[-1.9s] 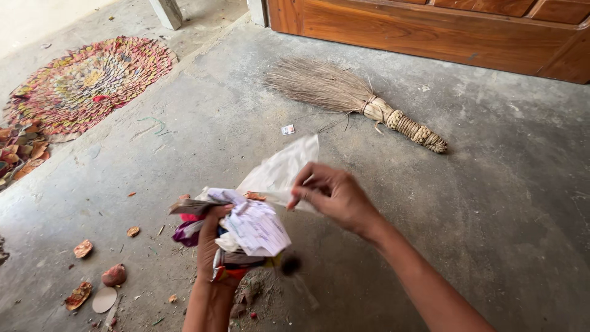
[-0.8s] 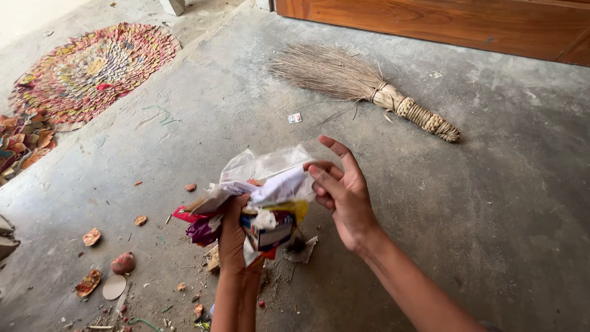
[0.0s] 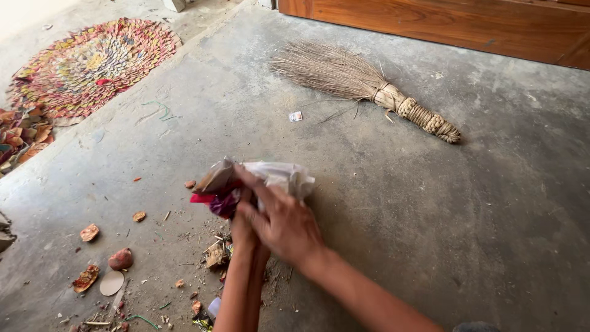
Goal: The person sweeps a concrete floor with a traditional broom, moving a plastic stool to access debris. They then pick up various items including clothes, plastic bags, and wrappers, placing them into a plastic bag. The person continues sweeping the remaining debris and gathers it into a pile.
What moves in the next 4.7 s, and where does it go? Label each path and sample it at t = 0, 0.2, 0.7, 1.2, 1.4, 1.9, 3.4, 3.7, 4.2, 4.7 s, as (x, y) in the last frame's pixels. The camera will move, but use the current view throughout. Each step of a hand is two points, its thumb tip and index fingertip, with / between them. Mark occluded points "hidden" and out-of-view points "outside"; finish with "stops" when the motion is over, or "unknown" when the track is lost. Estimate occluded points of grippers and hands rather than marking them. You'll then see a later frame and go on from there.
translucent white plastic bag: (281, 178) (278, 163) (280, 172) (268, 150) (274, 155) (281, 141) stops
bundle of crumpled paper and wrappers: (226, 189) (248, 185) (264, 167) (264, 157) (270, 161) (278, 145) stops
pile of peels, wrappers and sweepings: (175, 277) (175, 277) (175, 277) (175, 277) (175, 277) (175, 277) (208, 287) (214, 293) (232, 285) (227, 283)
left hand: (243, 187)/(252, 176) (257, 212)/(248, 196) (283, 190)/(283, 171) (287, 182)/(288, 172) (270, 217)/(271, 191) (53, 316)/outside (131, 295)/(145, 271) (156, 281)/(170, 265) outside/(241, 282) (237, 280)/(201, 250)
right hand: (243, 203)/(237, 174) (270, 186)/(258, 163) (293, 168)/(289, 150) (296, 174)/(287, 169) (288, 183)/(288, 163) (276, 227)/(294, 203) (250, 201)/(246, 200) (236, 243)/(228, 239) (264, 228)/(254, 222) (255, 255)/(248, 231)

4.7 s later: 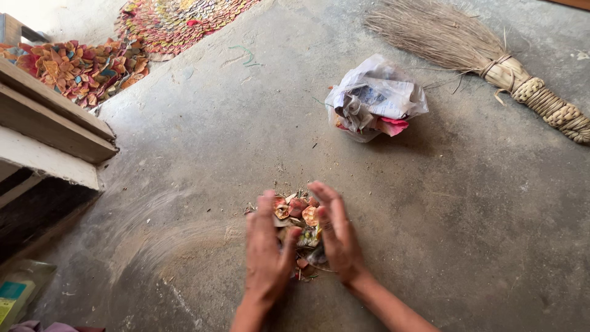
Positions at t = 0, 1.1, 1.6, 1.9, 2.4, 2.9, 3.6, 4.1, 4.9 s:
translucent white plastic bag: (376, 100) (376, 100) (376, 100) (376, 100) (376, 100) (363, 84) (376, 121) (404, 124) (416, 120)
pile of peels, wrappers and sweepings: (297, 226) (308, 200) (303, 195) (301, 198) (305, 193) (336, 111) (374, 117) (403, 102) (370, 194)
left hand: (297, 227)/(268, 191) (300, 203)/(304, 192) (294, 202)/(295, 188) (299, 201)/(295, 189) (305, 197)/(300, 182) (346, 120)/(341, 120) (386, 95)/(386, 105) (401, 121)/(383, 78) (426, 131)/(415, 122)
right hand: (323, 209)/(314, 185) (361, 174)/(357, 169) (321, 195)/(315, 184) (314, 198)/(312, 190) (317, 193)/(314, 177) (385, 86)/(391, 83) (388, 105)/(396, 111) (406, 113)/(428, 109) (431, 99)/(433, 100)

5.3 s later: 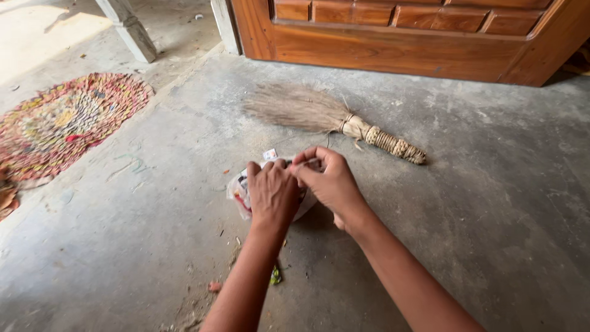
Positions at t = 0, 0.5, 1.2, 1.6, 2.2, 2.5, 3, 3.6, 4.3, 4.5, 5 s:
translucent white plastic bag: (272, 191) (271, 199) (265, 199) (265, 199) (265, 199) (265, 199) (265, 199) (265, 199) (265, 199) (287, 197) (272, 196)
pile of peels, wrappers and sweepings: (274, 275) (274, 275) (232, 291) (244, 289) (250, 293) (253, 295) (243, 278) (241, 274) (230, 300) stops
left hand: (295, 180)/(292, 176) (158, 292)/(136, 276) (171, 252)/(172, 242) (215, 253)/(234, 248) (212, 276)/(213, 267) (258, 300)/(238, 273) (240, 281)/(229, 289) (241, 282)/(227, 297) (221, 212)/(230, 231) (256, 174)/(260, 194) (240, 175)/(243, 173)
right hand: (291, 170)/(292, 165) (282, 211)/(288, 185) (244, 257)/(247, 228) (243, 248)/(245, 228) (211, 271)/(209, 256) (231, 255)/(225, 245) (225, 259)/(224, 250) (223, 260)/(223, 251) (277, 235)/(283, 222) (289, 205)/(312, 183) (295, 184)/(302, 180)

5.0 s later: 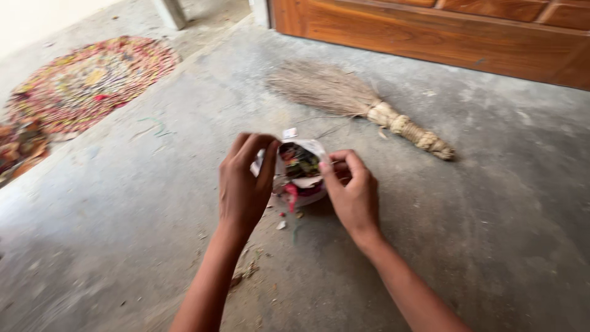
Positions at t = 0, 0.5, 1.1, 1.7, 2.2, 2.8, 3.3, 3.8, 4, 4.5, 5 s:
translucent white plastic bag: (297, 173) (295, 179) (295, 179) (295, 179) (312, 172) (284, 172) (288, 166) stops
bundle of crumpled paper and wrappers: (295, 187) (295, 187) (295, 187) (295, 187) (295, 187) (275, 176) (275, 167) (279, 169) (279, 169) (279, 169) (280, 175)
pile of peels, wrappers and sweepings: (244, 272) (244, 272) (252, 256) (256, 245) (301, 162) (299, 155) stops
left hand: (272, 146)/(274, 145) (167, 275)/(171, 265) (262, 259)/(234, 252) (251, 250)/(244, 257) (298, 141)/(285, 154) (247, 175)/(236, 166) (244, 172)/(239, 175) (260, 176)/(254, 186) (254, 179)/(252, 187) (266, 183)/(268, 178) (258, 181)/(249, 187)
right hand: (323, 162)/(330, 160) (256, 257)/(258, 239) (271, 228)/(266, 223) (266, 242)/(260, 238) (310, 173)/(334, 157) (286, 174)/(288, 146) (284, 191)/(270, 168) (285, 181)/(282, 172) (285, 183)/(285, 175) (286, 181)/(286, 171) (289, 217)/(274, 172)

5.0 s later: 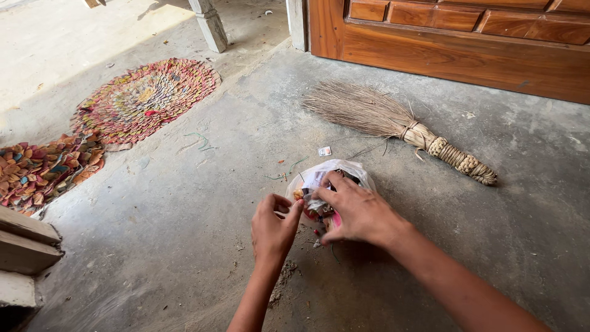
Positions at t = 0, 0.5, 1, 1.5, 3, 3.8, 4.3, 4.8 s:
translucent white plastic bag: (328, 192) (332, 179) (336, 180) (347, 200) (351, 195) (567, 133) outside outside
bundle of crumpled paper and wrappers: (318, 198) (324, 200) (331, 201) (338, 203) (342, 202) (552, 142) outside outside
pile of peels, wrappers and sweepings: (349, 186) (349, 186) (349, 186) (349, 186) (369, 181) outside outside outside
left hand: (296, 204)/(287, 209) (317, 196)/(318, 202) (318, 195)/(321, 201) (305, 164)/(301, 145) (330, 196)/(312, 178) (475, 78)/(461, 77) (506, 169)/(512, 143) (510, 147)/(482, 143)
right hand: (327, 242)/(313, 196) (329, 197)/(325, 191) (336, 191)/(329, 188) (356, 167)/(349, 160) (375, 192)/(376, 170) outside outside outside

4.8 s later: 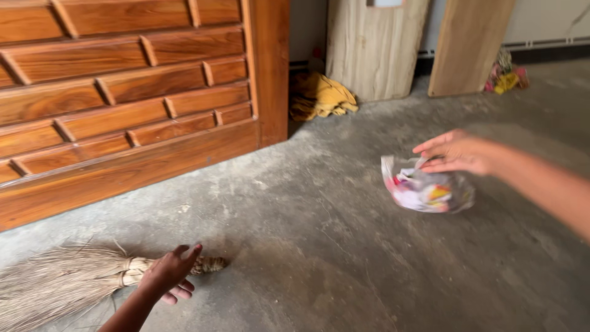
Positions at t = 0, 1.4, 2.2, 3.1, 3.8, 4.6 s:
translucent white plastic bag: (428, 187) (385, 208) hidden hidden hidden hidden
bundle of crumpled paper and wrappers: (415, 192) (380, 202) hidden hidden hidden hidden
straw hand broom: (101, 275) (306, 230) (16, 298) outside outside outside
left hand: (199, 246)/(187, 247) outside/(175, 309) outside unknown
right hand: (427, 155)/(419, 154) (294, 260)/(304, 237) outside unknown

